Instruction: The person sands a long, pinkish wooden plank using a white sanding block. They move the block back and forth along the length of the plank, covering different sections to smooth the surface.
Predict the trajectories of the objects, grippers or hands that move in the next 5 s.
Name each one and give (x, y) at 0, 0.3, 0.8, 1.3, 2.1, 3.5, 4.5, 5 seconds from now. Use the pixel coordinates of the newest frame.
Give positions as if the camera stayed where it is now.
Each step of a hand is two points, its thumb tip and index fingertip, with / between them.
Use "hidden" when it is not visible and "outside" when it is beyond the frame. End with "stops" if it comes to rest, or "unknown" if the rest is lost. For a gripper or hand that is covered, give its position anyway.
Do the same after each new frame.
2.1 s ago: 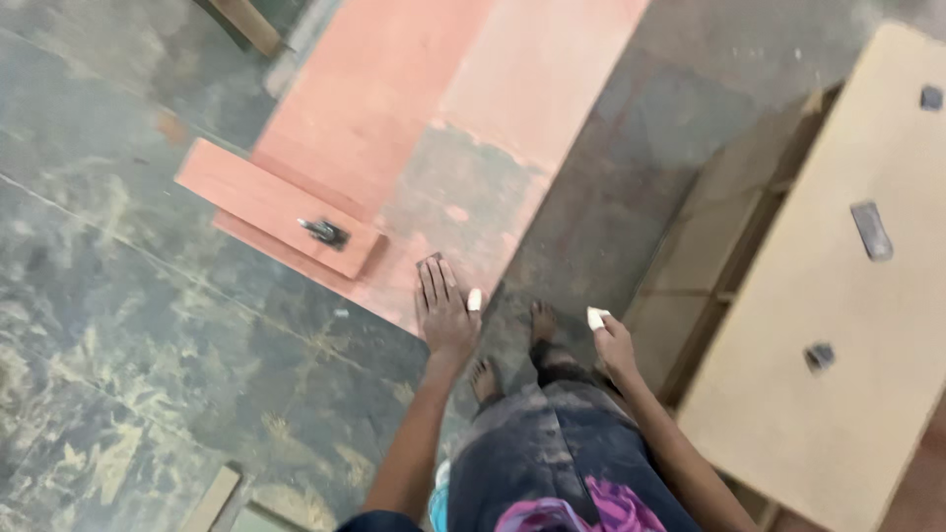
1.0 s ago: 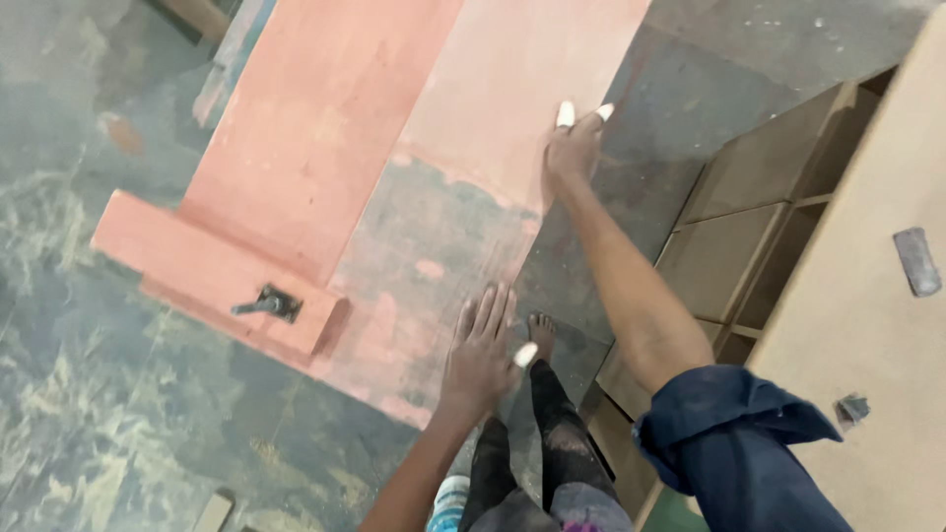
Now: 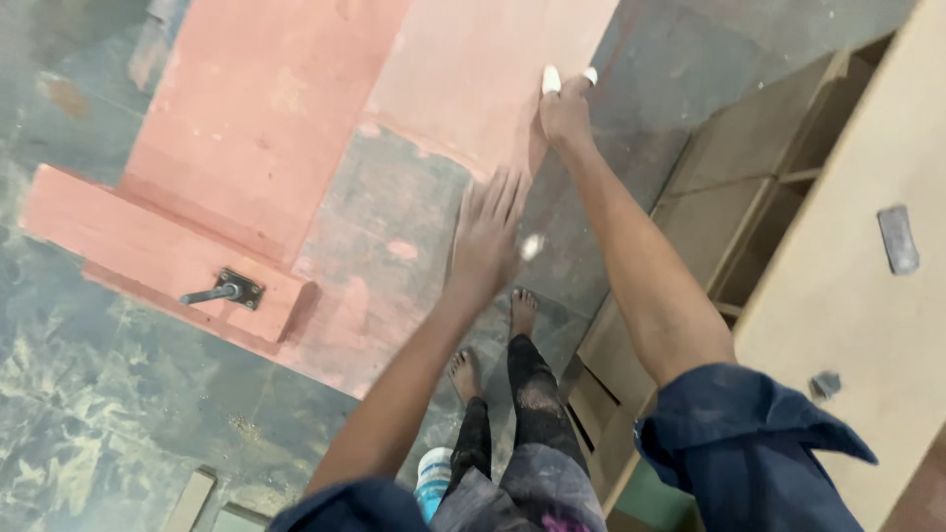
small dark sandpaper piece: (504, 183) (517, 151) (511, 205) (474, 278) (431, 356) (446, 336) (428, 356) (444, 335)
left hand: (535, 241)/(522, 180) (529, 236)/(523, 177) (540, 261)/(517, 194) (510, 289)/(485, 251) (480, 353)/(436, 342) (487, 362)/(440, 340) (480, 346)/(437, 337) (482, 361)/(434, 350)
right hand: (557, 79)/(586, 79) (554, 85)/(588, 77) (558, 90)/(582, 85) (557, 85)/(577, 76) (573, 73)/(587, 66) (567, 60)/(583, 53) (429, 231)/(409, 195) (436, 228)/(416, 191)

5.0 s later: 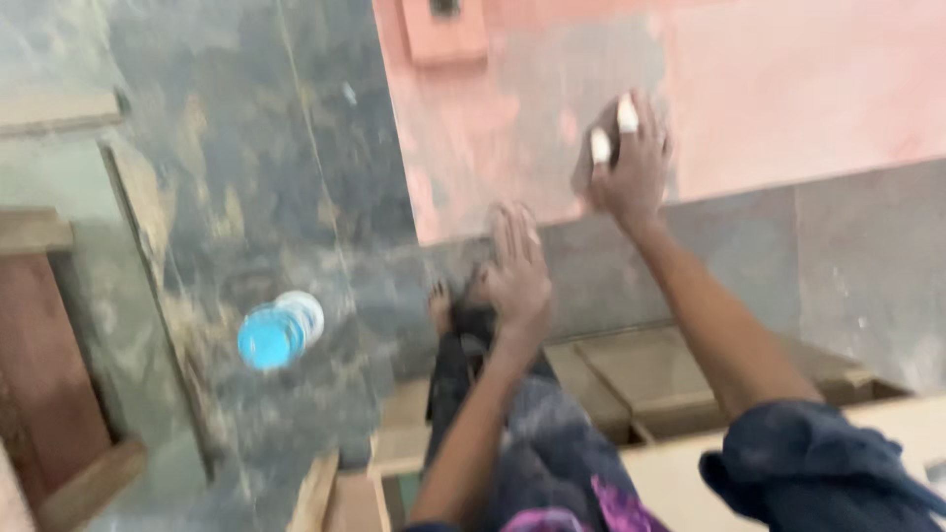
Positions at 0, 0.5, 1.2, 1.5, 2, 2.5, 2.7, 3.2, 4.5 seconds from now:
small dark sandpaper piece: (511, 219) (436, 216) (454, 241) (483, 237) (410, 185) (420, 224) (400, 153) (415, 205) (447, 148)
left hand: (508, 267)/(494, 217) (499, 256)/(475, 212) (501, 258)/(480, 220) (499, 254)/(471, 215) (467, 233)/(421, 197) (466, 221)/(413, 184) (454, 208)/(408, 165) (459, 222)/(414, 182) (484, 171)/(440, 124)

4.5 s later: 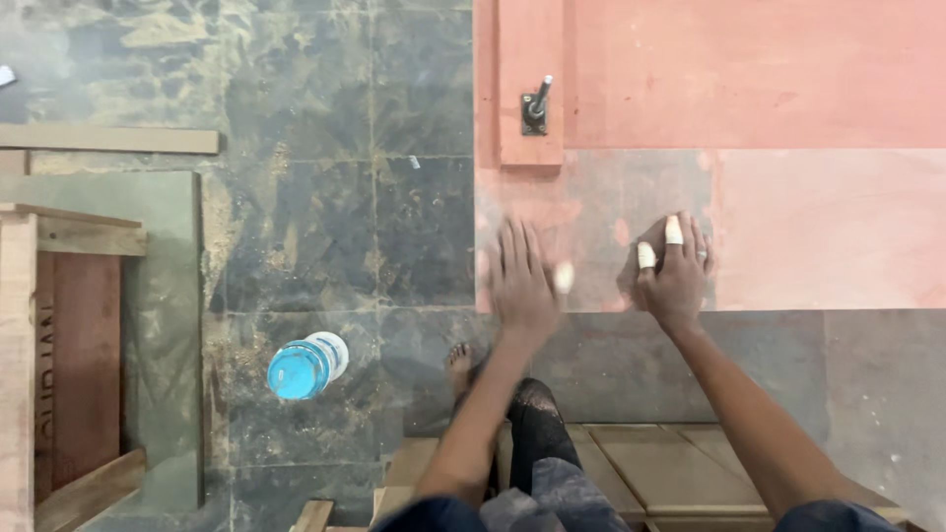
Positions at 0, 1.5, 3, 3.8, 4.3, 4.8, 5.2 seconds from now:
small dark sandpaper piece: (517, 235) (498, 198) (489, 208) (573, 236) (583, 241) (612, 210) (545, 233)
left hand: (546, 259)/(516, 214) (571, 215)/(545, 199) (589, 241)/(582, 206) (596, 266)/(584, 232) (597, 291)/(587, 265) (518, 323)/(494, 285) (490, 314)/(463, 279)
right hand: (642, 250)/(672, 219) (711, 269)/(711, 235) (723, 249)/(721, 213) (682, 306)/(687, 273) (614, 287)/(618, 252) (579, 220)/(602, 186) (527, 264)/(529, 221)

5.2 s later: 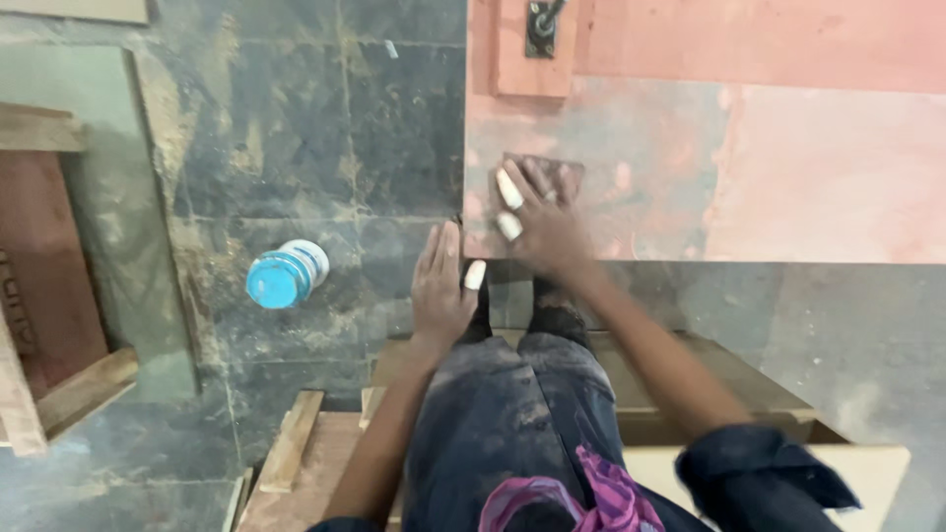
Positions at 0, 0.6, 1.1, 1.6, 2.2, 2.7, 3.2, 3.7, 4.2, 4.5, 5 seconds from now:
small dark sandpaper piece: (544, 179) (518, 185) (636, 200) (642, 241) (651, 214) (647, 196) (652, 186) (646, 225) (709, 156) (734, 160) (759, 123)
left hand: (482, 266)/(455, 228) (489, 274)/(462, 238) (522, 285)/(499, 238) (563, 252)/(549, 207) (578, 225)/(558, 178) (573, 219)/(561, 176) stops
right hand: (522, 212)/(527, 164) (494, 221)/(501, 167) (557, 231)/(575, 192) (596, 230)/(628, 194) (591, 219)/(625, 180) (587, 214)/(630, 168) (599, 204)/(636, 165) (605, 212)/(641, 179) (659, 183)/(686, 138) (688, 144)/(715, 111) (707, 124)/(736, 93)

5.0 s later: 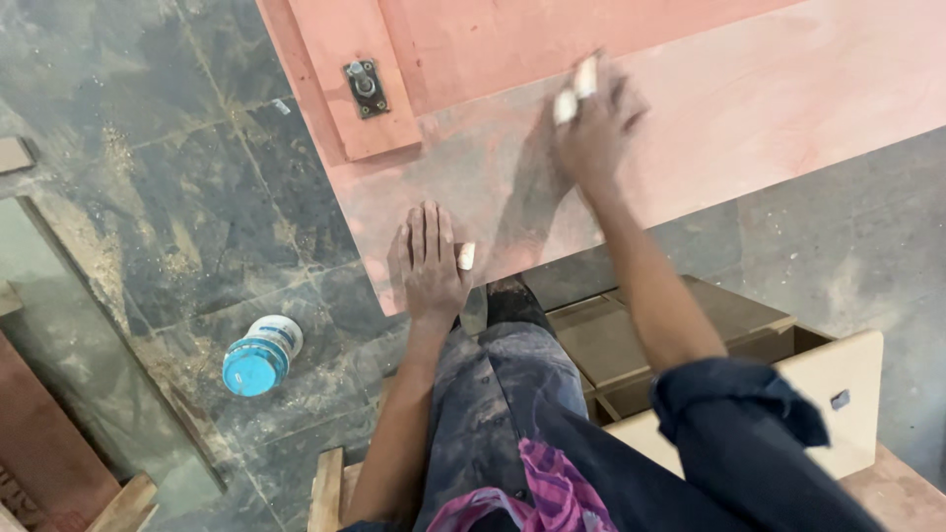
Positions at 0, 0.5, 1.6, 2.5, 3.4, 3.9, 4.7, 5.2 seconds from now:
small dark sandpaper piece: (612, 92) (650, 81) (631, 81) (690, 60) (542, 182) (510, 267) (527, 262) (535, 276)
left hand: (466, 244)/(439, 207) (465, 242)/(438, 205) (465, 247)/(443, 210) (474, 241)/(445, 206) (461, 244)/(441, 206) (437, 283)/(432, 243) (441, 275)/(434, 233) (441, 276)/(434, 234)
right hand: (565, 107)/(582, 68) (575, 111)/(594, 77) (602, 106)/(626, 56) (643, 83)/(672, 40) (531, 212)/(535, 161) (479, 298)/(500, 259) (513, 291)/(524, 259) (512, 298)/(513, 258)

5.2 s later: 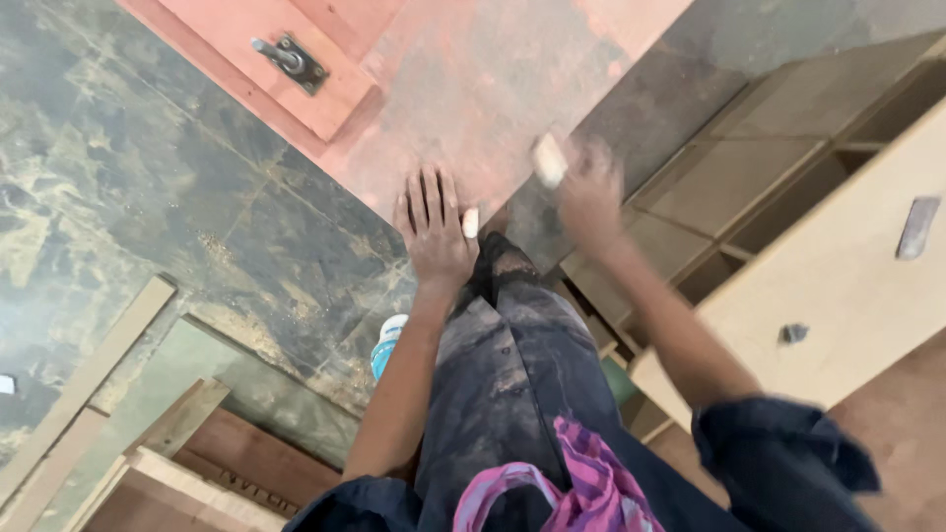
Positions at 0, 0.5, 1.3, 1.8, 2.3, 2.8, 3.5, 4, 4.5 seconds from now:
small dark sandpaper piece: (569, 157) (535, 169) (485, 212) (438, 219) (436, 250) (424, 252) (428, 239) (430, 253) (423, 245)
left hand: (469, 206)/(439, 169) (466, 209)/(437, 172) (427, 170)/(421, 123) (413, 147)/(428, 107) (404, 154)/(424, 126) (406, 159)/(423, 132) (408, 164)/(419, 132) (396, 171)/(413, 145) (396, 167)/(410, 140)
right hand: (557, 192)/(535, 151) (555, 182)/(546, 160) (482, 258)/(482, 198) (401, 257)/(430, 214) (377, 248)/(411, 228) (378, 254)/(403, 228) (383, 254)/(421, 230) (382, 263)/(411, 236) (370, 255)/(400, 230)

